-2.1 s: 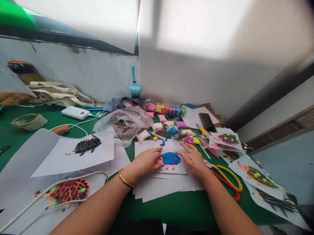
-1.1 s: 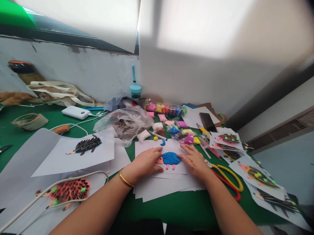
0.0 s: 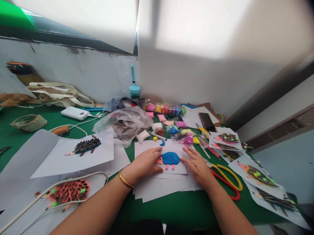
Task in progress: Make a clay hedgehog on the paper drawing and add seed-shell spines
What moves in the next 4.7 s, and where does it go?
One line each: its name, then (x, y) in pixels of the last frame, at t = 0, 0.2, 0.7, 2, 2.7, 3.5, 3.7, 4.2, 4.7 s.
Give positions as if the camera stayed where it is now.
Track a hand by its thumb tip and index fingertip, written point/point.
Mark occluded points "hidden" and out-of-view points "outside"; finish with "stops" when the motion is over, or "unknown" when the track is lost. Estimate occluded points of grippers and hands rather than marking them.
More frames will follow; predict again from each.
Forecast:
right hand: (185, 160)/(178, 159) (184, 161)/(178, 159) (183, 160)/(177, 157) (182, 159)/(176, 153) (181, 157)/(175, 152) (171, 161)/(166, 154) (170, 162)/(164, 155) (168, 164)/(162, 157) (171, 160)/(166, 154)

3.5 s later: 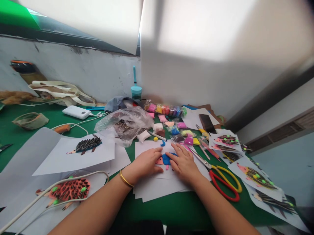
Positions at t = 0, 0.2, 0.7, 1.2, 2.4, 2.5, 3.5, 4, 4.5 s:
right hand: (172, 161)/(166, 154) (170, 162)/(164, 155) (168, 164)/(163, 157) (171, 161)/(166, 154) (179, 156)/(174, 151) (180, 156)/(174, 152) (183, 157)/(177, 154) (184, 157)/(178, 158) (186, 161)/(179, 160)

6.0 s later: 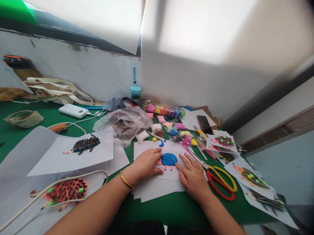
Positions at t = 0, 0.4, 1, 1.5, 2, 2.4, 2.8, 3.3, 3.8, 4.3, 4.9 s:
right hand: (181, 171)/(175, 165) (180, 171)/(173, 165) (177, 171)/(170, 164) (174, 172)/(167, 165) (171, 172)/(164, 166) (169, 171)/(164, 167) (170, 169)/(162, 164) (180, 166)/(173, 161) (183, 165)/(176, 162) (182, 166)/(176, 161) (183, 169)/(176, 164)

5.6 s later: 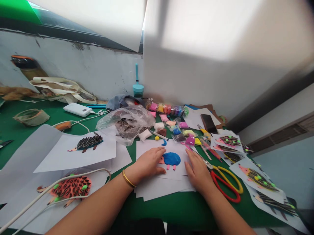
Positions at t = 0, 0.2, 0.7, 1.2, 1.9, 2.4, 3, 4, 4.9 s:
small paper card with blue clay hedgehog: (170, 161) (170, 161) (170, 154) (168, 150) (167, 154) (167, 155) (169, 164) (172, 151) (171, 157)
left hand: (164, 174)/(168, 152) (164, 174)/(168, 149) (156, 141)/(151, 132) (157, 142)/(157, 145) (163, 148)/(162, 146) (165, 151)/(162, 149) (169, 158)/(166, 158) (159, 140)/(164, 145) (162, 145)/(163, 151)
right hand: (186, 163)/(184, 150) (185, 158)/(181, 147) (184, 142)/(181, 137) (181, 144)/(178, 145) (177, 151)/(172, 148) (181, 150)/(173, 149) (173, 156)/(175, 161) unknown

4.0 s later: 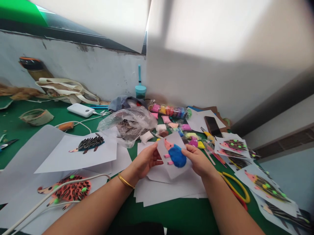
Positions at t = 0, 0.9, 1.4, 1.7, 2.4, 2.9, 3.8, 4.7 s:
small paper card with blue clay hedgehog: (175, 155) (173, 161) (170, 163) stops
left hand: (161, 143)/(166, 148) (164, 149)/(165, 154) (172, 159)/(170, 153) (172, 159)/(171, 154) (172, 160)/(170, 156) (172, 160)/(170, 157) (172, 160)/(171, 157) (169, 154)/(169, 153)

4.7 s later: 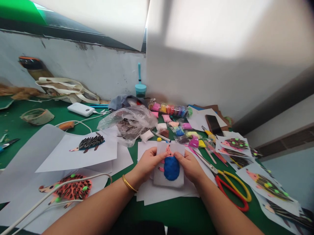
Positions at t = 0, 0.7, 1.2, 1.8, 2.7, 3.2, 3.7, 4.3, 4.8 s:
left hand: (170, 153)/(169, 152) (171, 156)/(170, 155) (171, 157)/(170, 156) (171, 159)/(169, 154) (173, 160)/(171, 154) (172, 160)/(171, 153) (173, 159)/(171, 155) (173, 163)/(171, 156) (173, 162)/(171, 156)
right hand: (174, 153)/(169, 151) (176, 152)/(170, 149) (174, 155)/(170, 152) (173, 156)/(170, 152) (173, 158)/(167, 152) (171, 160)/(165, 155) (172, 155)/(166, 153) stops

